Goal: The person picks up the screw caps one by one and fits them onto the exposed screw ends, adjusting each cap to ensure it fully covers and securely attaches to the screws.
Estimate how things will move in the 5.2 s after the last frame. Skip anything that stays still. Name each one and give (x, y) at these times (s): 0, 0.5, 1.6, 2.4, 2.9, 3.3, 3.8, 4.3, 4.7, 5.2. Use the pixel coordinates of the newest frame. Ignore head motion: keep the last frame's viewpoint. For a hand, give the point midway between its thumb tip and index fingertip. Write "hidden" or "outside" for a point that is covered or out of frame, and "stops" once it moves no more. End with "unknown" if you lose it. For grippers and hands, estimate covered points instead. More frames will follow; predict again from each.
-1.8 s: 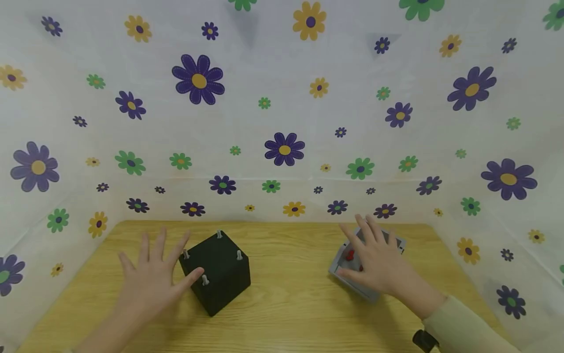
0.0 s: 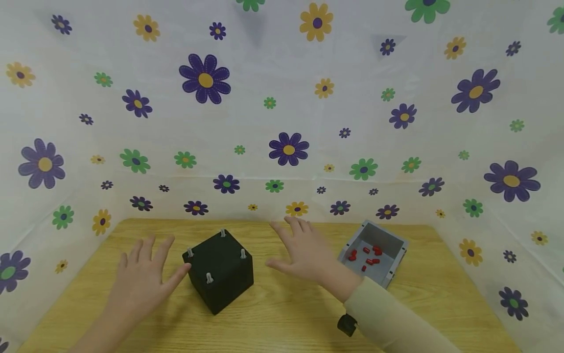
black box with four screws: (220, 270) (220, 270) (220, 270) (220, 270) (221, 269) (227, 268) (236, 266) (245, 265) (252, 265) (260, 265)
left hand: (181, 247) (186, 251) (190, 254) (190, 254) (192, 253) (198, 248) (207, 245) (216, 241) (222, 241) (231, 239)
right hand: (261, 237) (247, 247) (239, 245) (236, 248) (237, 248) (241, 248) (251, 248) (259, 249) (265, 250) (273, 253)

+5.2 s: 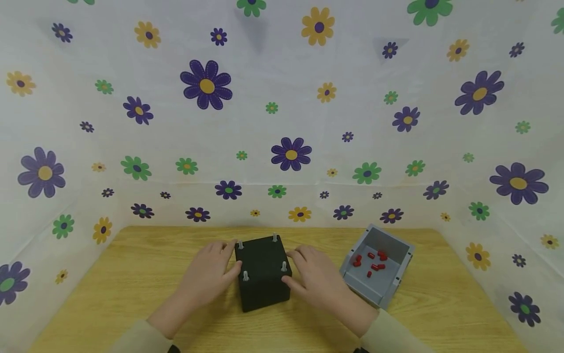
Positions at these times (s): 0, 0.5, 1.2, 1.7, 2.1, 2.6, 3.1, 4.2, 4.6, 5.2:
black box with four screws: (264, 272) (270, 273) (276, 275) (280, 276) stops
left hand: (234, 246) (240, 246) (248, 245) (252, 245) (253, 245) (253, 245) (252, 245) (266, 237) (278, 237) (298, 242)
right hand: (276, 259) (283, 263) (291, 267) (294, 269) (295, 269) (295, 270) (295, 270) (317, 260) (329, 260) (348, 261)

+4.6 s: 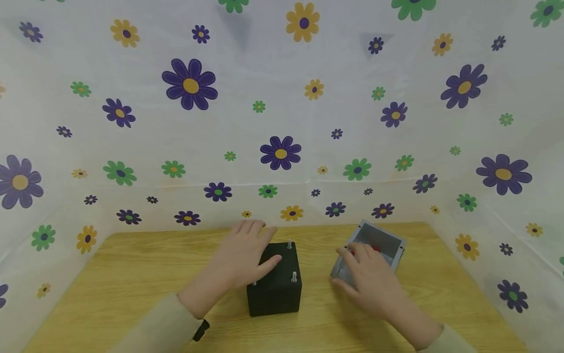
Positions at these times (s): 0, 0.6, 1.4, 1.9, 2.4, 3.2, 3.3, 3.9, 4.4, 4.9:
left hand: (271, 238) (290, 242) (312, 252) (321, 254) (332, 255) (343, 262) (343, 262) (342, 259) (341, 258) (338, 262)
right hand: (323, 259) (341, 259) (363, 259) (378, 259) (386, 263) (385, 266) (384, 266) (379, 266) stops

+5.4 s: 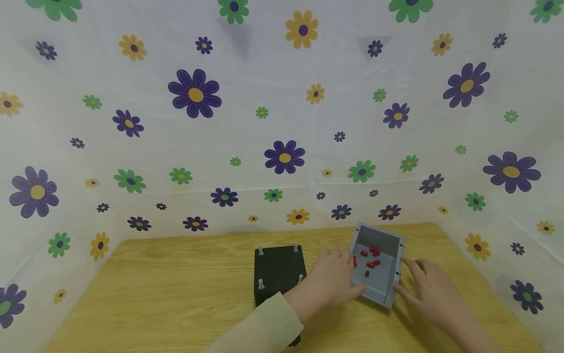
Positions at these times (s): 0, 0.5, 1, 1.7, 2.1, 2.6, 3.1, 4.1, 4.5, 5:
gray plastic bin: (375, 266) (373, 267) (370, 268) (362, 272) (358, 273) (354, 275) stops
left hand: (345, 267) (345, 271) (342, 275) (335, 284) (331, 289) (329, 293) (327, 295) (327, 283) (322, 274) (311, 260)
right hand: (380, 265) (379, 266) (377, 267) (370, 268) (368, 270) (365, 271) stops

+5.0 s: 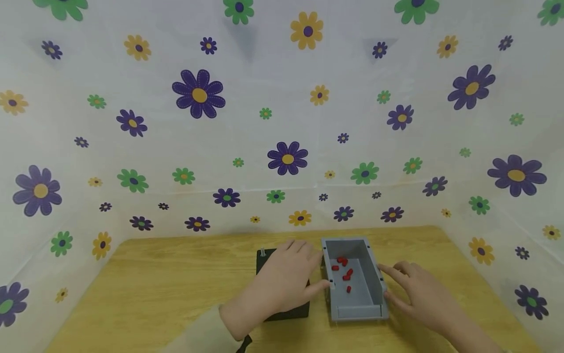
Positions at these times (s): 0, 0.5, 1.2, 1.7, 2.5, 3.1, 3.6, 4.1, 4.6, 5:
left hand: (314, 262) (298, 255) (279, 247) (265, 245) (253, 253) stops

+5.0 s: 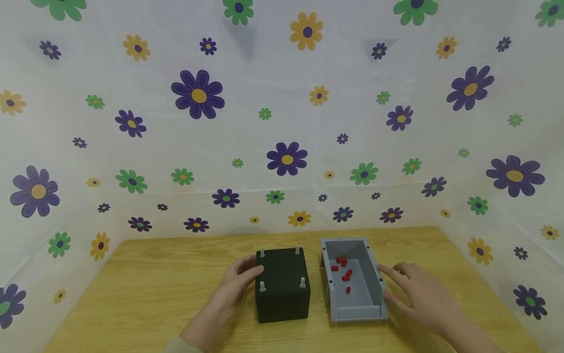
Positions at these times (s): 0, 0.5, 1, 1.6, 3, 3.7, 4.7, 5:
right hand: (364, 274) (363, 273) (356, 269) (345, 265) (335, 272) (331, 274) stops

